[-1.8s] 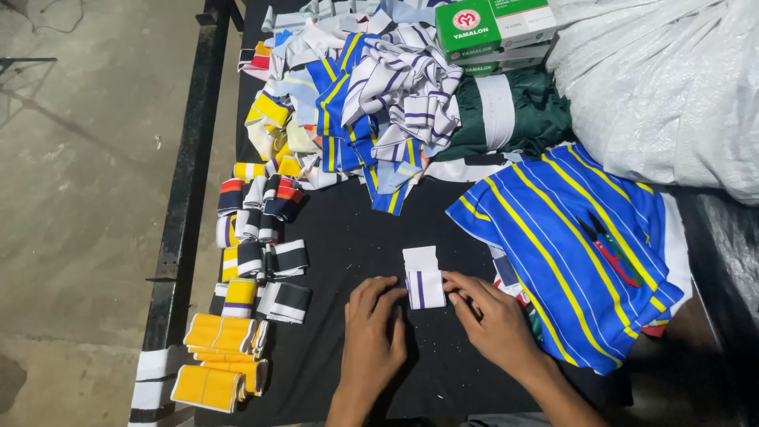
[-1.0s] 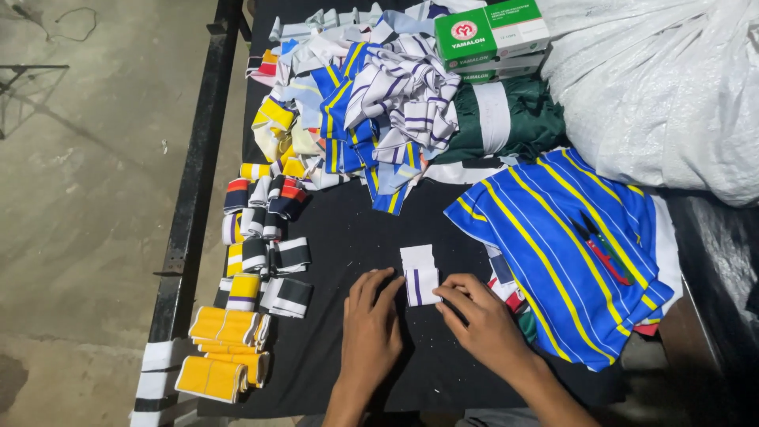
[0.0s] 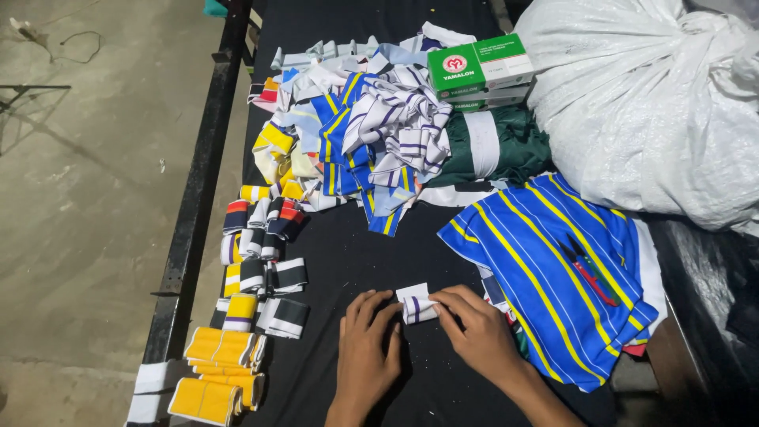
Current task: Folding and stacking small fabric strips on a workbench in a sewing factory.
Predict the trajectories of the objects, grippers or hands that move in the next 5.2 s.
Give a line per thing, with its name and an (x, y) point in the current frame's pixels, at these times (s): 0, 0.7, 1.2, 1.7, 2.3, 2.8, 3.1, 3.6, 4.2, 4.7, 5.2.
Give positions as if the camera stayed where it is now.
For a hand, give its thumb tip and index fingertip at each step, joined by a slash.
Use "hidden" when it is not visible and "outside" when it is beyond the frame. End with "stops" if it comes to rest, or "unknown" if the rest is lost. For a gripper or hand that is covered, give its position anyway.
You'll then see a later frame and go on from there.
white fabric strip with purple stripes: (416, 305) (415, 298) (411, 299) (420, 343) (414, 334) (413, 329) (398, 310) (334, 237) (305, 207) (301, 218) (301, 218)
navy and red fabric strip: (287, 219) (287, 219) (287, 219) (287, 219) (287, 219) (287, 219) (287, 219) (287, 210) (270, 203) (275, 234) (268, 213)
left hand: (396, 328)/(402, 306) (387, 327)/(390, 303) (389, 328)/(392, 304) (410, 334)/(415, 323) (403, 337)/(403, 319) (397, 334)/(405, 330) (388, 322)/(391, 314) (295, 229)/(281, 214) (262, 197)/(260, 189) (264, 232)/(254, 222) (250, 207)/(248, 201)
right hand: (437, 308)/(429, 297) (434, 297)/(428, 279) (426, 316)/(421, 301) (426, 333)/(424, 329) (419, 334)/(415, 326) (428, 324)/(416, 325) (421, 310)/(407, 312) (343, 233)/(344, 231) (302, 216)/(300, 209) (319, 219)/(312, 209) (337, 249)/(329, 243)

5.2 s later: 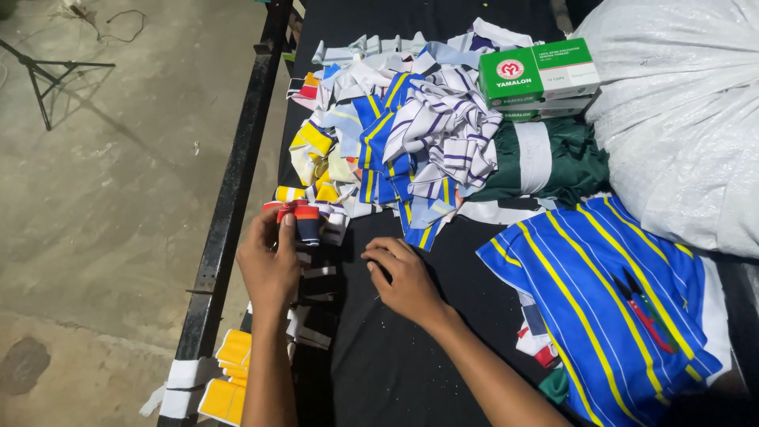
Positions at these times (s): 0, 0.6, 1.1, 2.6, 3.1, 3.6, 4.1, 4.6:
navy and red fabric strip: (304, 222) (438, 313) (518, 301) (429, 325) stops
dark green and white fabric strip: hidden (450, 359) (486, 323) (475, 342) (470, 359) (468, 363) (468, 365) (474, 333)
left hand: (288, 217)/(285, 210) (429, 298)/(437, 291) (513, 308)/(524, 292) (422, 327)/(419, 301) (448, 374)/(468, 350) (455, 358)/(459, 357) (464, 365)/(462, 360) (438, 359)/(455, 345)
right hand: (371, 263)/(363, 255) (459, 332)/(444, 300) (494, 284)/(488, 268) (460, 418)/(455, 412) outside outside outside (476, 329)/(469, 315)

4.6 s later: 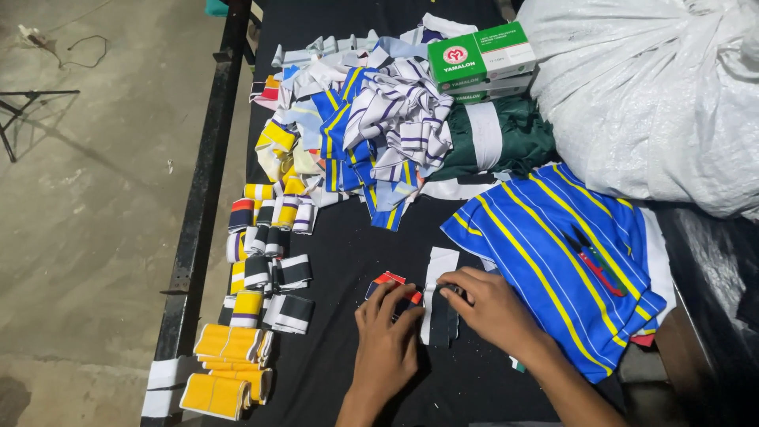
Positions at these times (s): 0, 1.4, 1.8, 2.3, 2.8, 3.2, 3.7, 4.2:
dark green and white fabric strip: (441, 299) (437, 297) (439, 299) (437, 297) (436, 320) (441, 313) (441, 303) (438, 300)
left hand: (409, 328)/(423, 312) (423, 328)/(415, 322) (419, 329)/(418, 328) (400, 325)/(405, 313) (405, 336)/(422, 305) (423, 339)/(429, 315) (419, 333)/(424, 316) (412, 330)/(421, 318)
right hand: (443, 296)/(436, 284) (455, 320)/(449, 294) (457, 335)/(451, 311) (443, 352)/(440, 335) (447, 365)/(447, 365) (455, 313)/(454, 311) (448, 286)/(442, 269) (442, 324)/(436, 311)

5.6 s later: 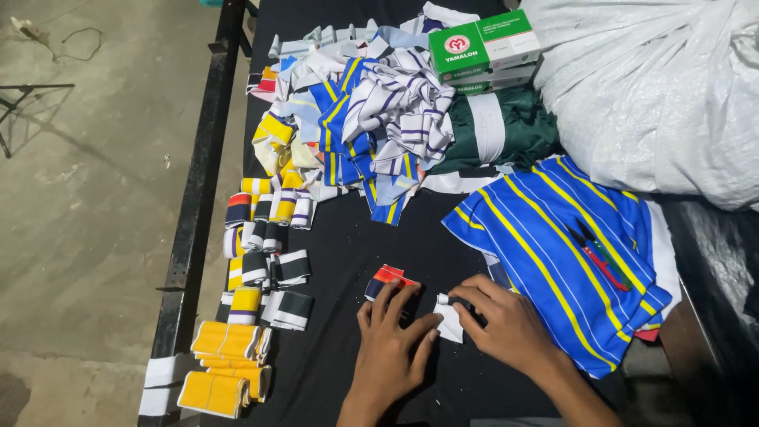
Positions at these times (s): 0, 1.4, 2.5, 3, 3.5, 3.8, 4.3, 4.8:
dark green and white fabric strip: (452, 318) (444, 334) (333, 264) (291, 240) stops
left hand: (432, 330)/(439, 320) (436, 339)/(432, 332) (327, 276)/(325, 268) (311, 275)/(293, 265) (303, 284)/(293, 268) (290, 286)/(283, 271) (283, 289)/(282, 276) (278, 296)/(280, 279)
right hand: (456, 307)/(451, 295) (448, 335)/(446, 328) (340, 264)/(340, 241) (292, 233)/(302, 221) (297, 235)/(314, 232) (297, 235)/(307, 234) (297, 280)/(289, 274) (311, 277)/(297, 266)

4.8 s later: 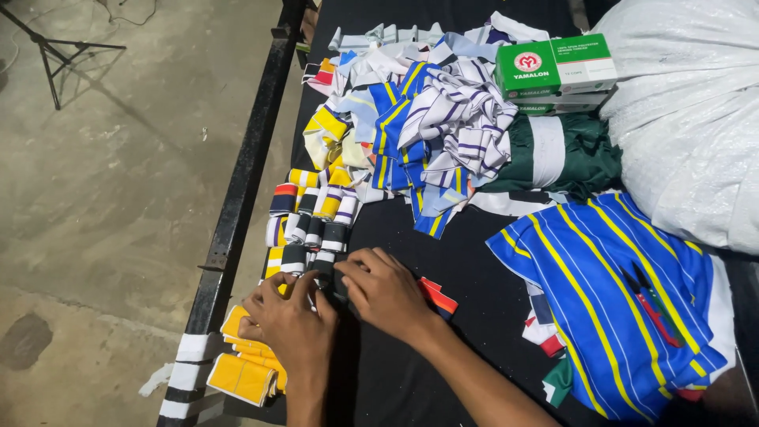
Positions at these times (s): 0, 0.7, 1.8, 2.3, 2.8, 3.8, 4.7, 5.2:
navy and red fabric strip: (435, 299) (448, 314) (477, 335) (481, 338) (476, 334) (385, 284) (343, 280) (342, 278)
dark green and white fabric strip: (317, 307) (317, 307) (317, 307) (317, 307) (317, 307) (322, 303) (319, 304) (385, 333)
left hand: (314, 291)/(317, 275) (416, 300)/(407, 289) (462, 322)/(463, 312) (445, 321)/(461, 323) (462, 331)/(464, 322) (349, 319)/(341, 307) (333, 319)/(324, 311) (376, 339)/(379, 332)
right hand: (350, 279)/(338, 265) (453, 328)/(444, 315) (472, 327)/(469, 327) (490, 335)/(479, 327) (498, 329)/(482, 289) (380, 281)/(398, 279) (356, 291)/(355, 278) (401, 344)/(391, 316)

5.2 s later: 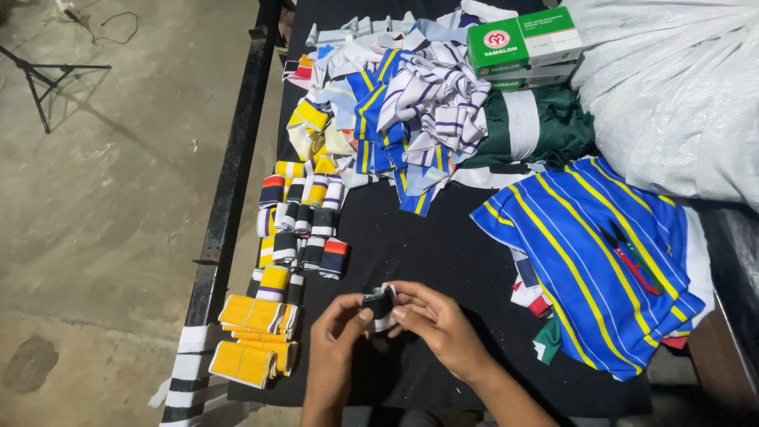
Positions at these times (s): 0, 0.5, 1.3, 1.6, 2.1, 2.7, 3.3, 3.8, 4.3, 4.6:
dark green and white fabric strip: (379, 308) (424, 313) (422, 311) (414, 305) (361, 299) (308, 290) (309, 287) (329, 292) (329, 292) (323, 291)
left hand: (369, 310)/(372, 304) (419, 318)/(416, 312) (421, 320)/(418, 307) (418, 318)/(419, 305) (359, 310)/(346, 286) (290, 305)/(284, 287) (304, 304)/(306, 288) (315, 305)/(319, 281) (309, 307)/(309, 298) (313, 301)/(304, 296)
right hand: (393, 312)/(383, 289) (431, 315)/(434, 302) (437, 307)/(428, 301) (428, 323)/(420, 304) (367, 314)/(378, 302) (315, 292)/(322, 294) (315, 298)/(313, 292) (364, 281)/(359, 283) (341, 294)/(343, 313) (331, 292)/(334, 302)

